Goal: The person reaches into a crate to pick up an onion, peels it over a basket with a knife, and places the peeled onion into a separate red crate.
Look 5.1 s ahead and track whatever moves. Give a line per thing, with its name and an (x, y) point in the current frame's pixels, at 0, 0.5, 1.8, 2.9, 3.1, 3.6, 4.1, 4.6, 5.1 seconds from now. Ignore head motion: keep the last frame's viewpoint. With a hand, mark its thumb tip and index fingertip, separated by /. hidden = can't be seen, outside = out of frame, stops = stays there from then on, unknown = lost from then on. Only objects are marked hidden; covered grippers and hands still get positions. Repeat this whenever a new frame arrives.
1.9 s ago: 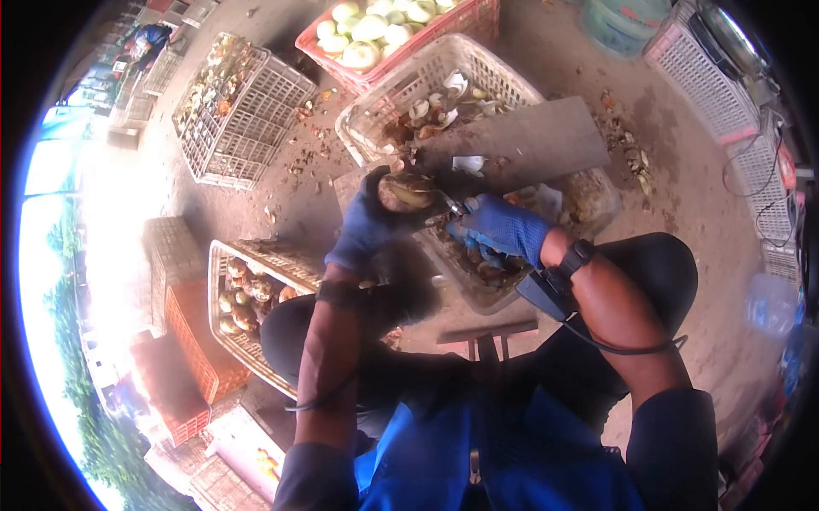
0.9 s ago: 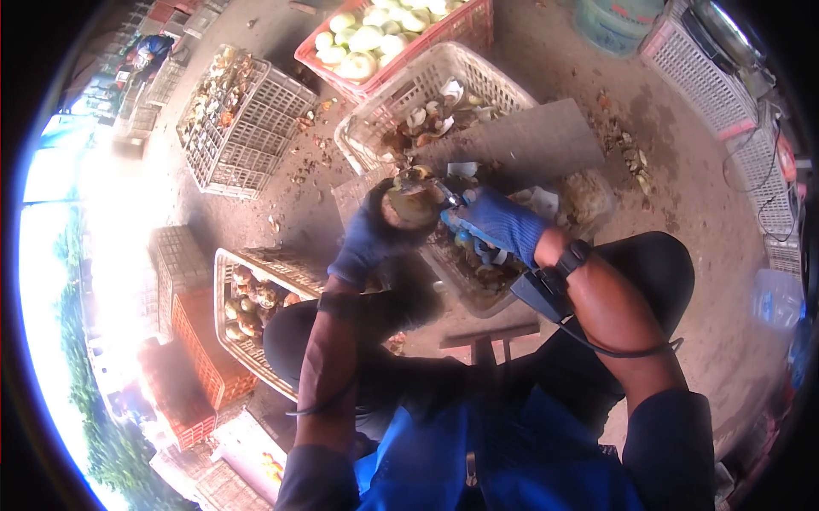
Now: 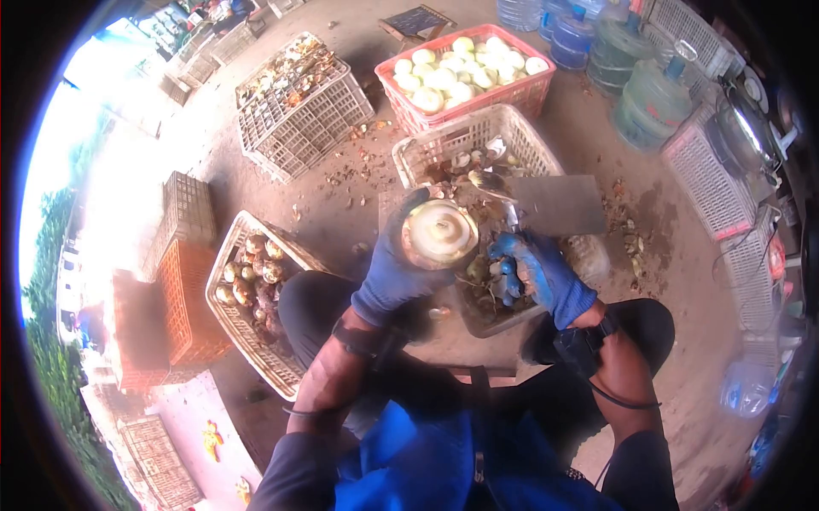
brown-skinned onion: (439, 234) (420, 208) (466, 195) (453, 216) (442, 218) (449, 213) (461, 216) (466, 219) (458, 213)
curved knife: (509, 211) (500, 208) (492, 204) (472, 209) (467, 210) (484, 209) (485, 235) (484, 234) (480, 229)
left hand: (458, 273)/(425, 194) (438, 241)/(413, 181) (465, 188)/(475, 173) (462, 220)/(448, 214) (447, 221)/(425, 223) (456, 229)/(443, 192) (470, 241)/(454, 189) (472, 232)/(455, 190) (461, 227)/(446, 189)
right hand: (504, 237)/(497, 254) (504, 231)/(484, 250) (480, 247)/(487, 239) (465, 229)/(480, 238) (463, 231)/(474, 235) (472, 231)/(484, 240) (484, 255)/(492, 254) (483, 254)/(491, 258) (483, 245)/(493, 250)

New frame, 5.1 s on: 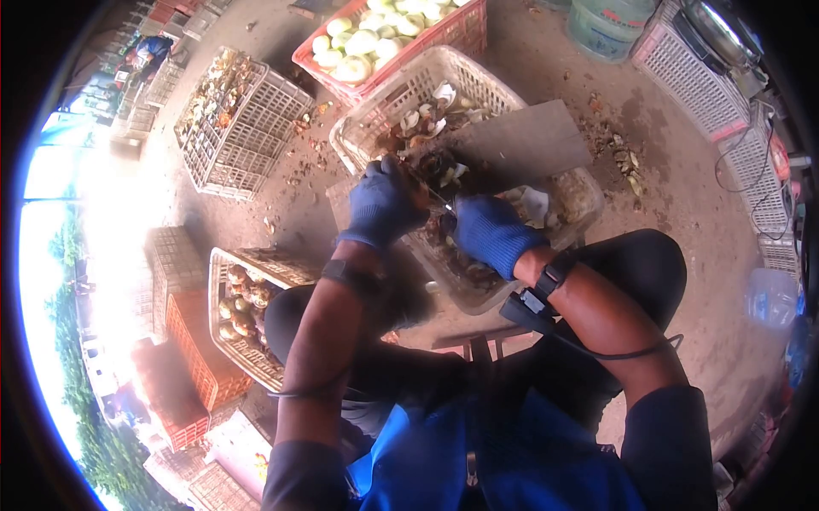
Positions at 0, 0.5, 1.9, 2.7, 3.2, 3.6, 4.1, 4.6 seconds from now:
brown-skinned onion: (412, 188) (404, 178) (395, 164) (385, 170) (391, 201) (387, 222) (354, 199) (346, 201)
curved knife: (440, 199) (434, 195) (421, 185) (428, 156) (419, 136) (455, 123) (478, 117) (454, 140)
left hand: (420, 202)/(391, 165) (414, 203)/(393, 150) (403, 187)/(390, 139) (398, 199)/(376, 143) (412, 223)/(383, 155) (421, 254)/(373, 176) (362, 221)/(340, 164) (337, 217)/(342, 167)
right hand: (448, 217)/(463, 217) (429, 215)/(447, 217) (424, 203)/(438, 203) (420, 184)/(425, 195) (413, 176)/(424, 173) (439, 174)/(432, 174) (461, 163)/(463, 162) (453, 176)/(461, 176)

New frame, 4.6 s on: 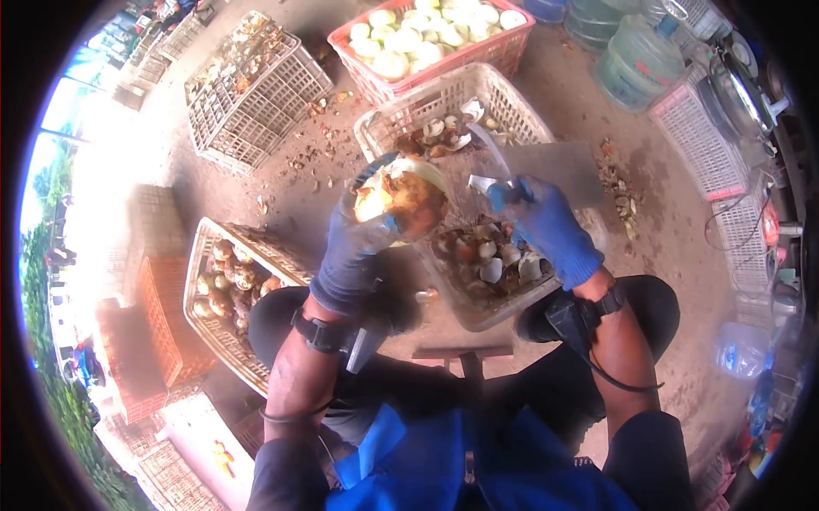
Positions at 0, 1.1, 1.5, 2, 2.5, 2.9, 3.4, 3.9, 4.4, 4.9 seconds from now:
brown-skinned onion: (402, 199) (431, 212) (434, 215) (436, 212) (398, 200) (394, 197) (393, 180) (426, 199) (439, 215) (447, 216)
curved knife: (500, 161) (489, 167) (489, 164) (483, 172) (470, 193) (455, 199) (472, 182) (489, 162) (461, 197) (516, 157)
left hand: (397, 215)/(397, 162) (389, 180)/(429, 178) (431, 228)/(440, 184) (419, 221)/(454, 192) (394, 221)/(410, 156) (390, 225)/(409, 147) (363, 191)/(399, 158) (392, 193)/(426, 176) (418, 194)/(453, 195) (436, 224)/(451, 197)
right hand: (494, 196)/(497, 197) (472, 221)/(478, 209) (475, 218)/(484, 211) (476, 224)/(482, 211) (481, 252)/(477, 224) (481, 266)/(470, 239) (492, 248)/(472, 225) (474, 237)/(488, 188) (472, 235)/(488, 200) (506, 192)/(520, 181)

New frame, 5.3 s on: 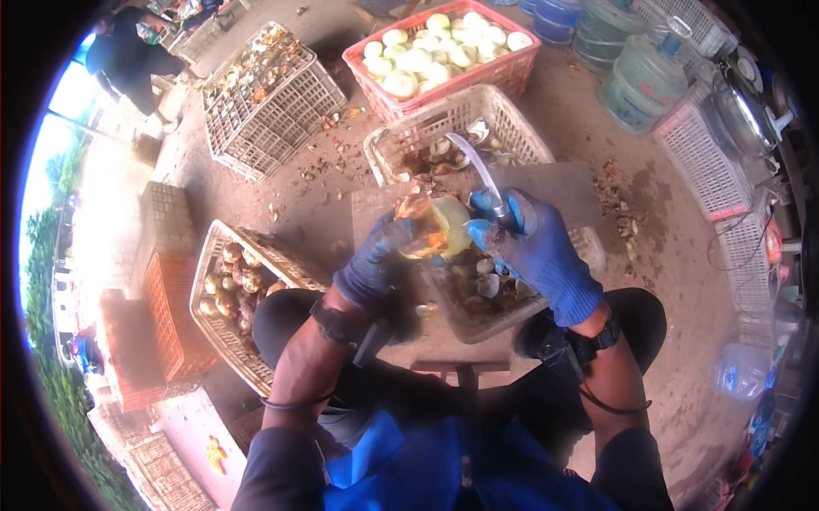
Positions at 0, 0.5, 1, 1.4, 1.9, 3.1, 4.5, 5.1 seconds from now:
brown-skinned onion: (433, 226) (436, 229) (432, 220) (426, 229) (436, 226) (424, 223) (400, 188) (436, 224)
curved knife: (488, 181) (470, 200) (460, 195) (437, 221) (489, 171) (481, 229) (487, 209) (467, 202)
left hand: (405, 225)/(434, 206) (408, 226)/(436, 210) (415, 214)/(439, 202) (409, 213)/(440, 211) (399, 202)/(448, 208) (436, 246)/(432, 183) (360, 174)/(407, 165) (411, 201)/(448, 208)
right hand: (473, 230)/(482, 212) (471, 251)/(483, 217) (469, 246)/(481, 198) (460, 246)/(460, 205) (479, 215)/(488, 198) (487, 263)/(499, 250) (478, 258)/(488, 241) (469, 245)/(479, 210)

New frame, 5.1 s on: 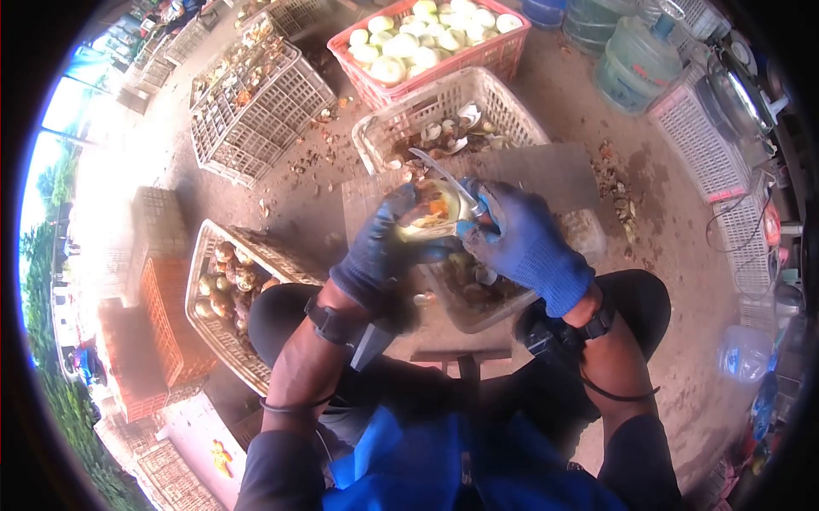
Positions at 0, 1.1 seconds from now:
curved knife: (458, 187) (498, 162)
left hand: (399, 189)/(439, 195) (359, 188)/(433, 183)
right hand: (462, 232)/(471, 195) (469, 200)/(463, 187)

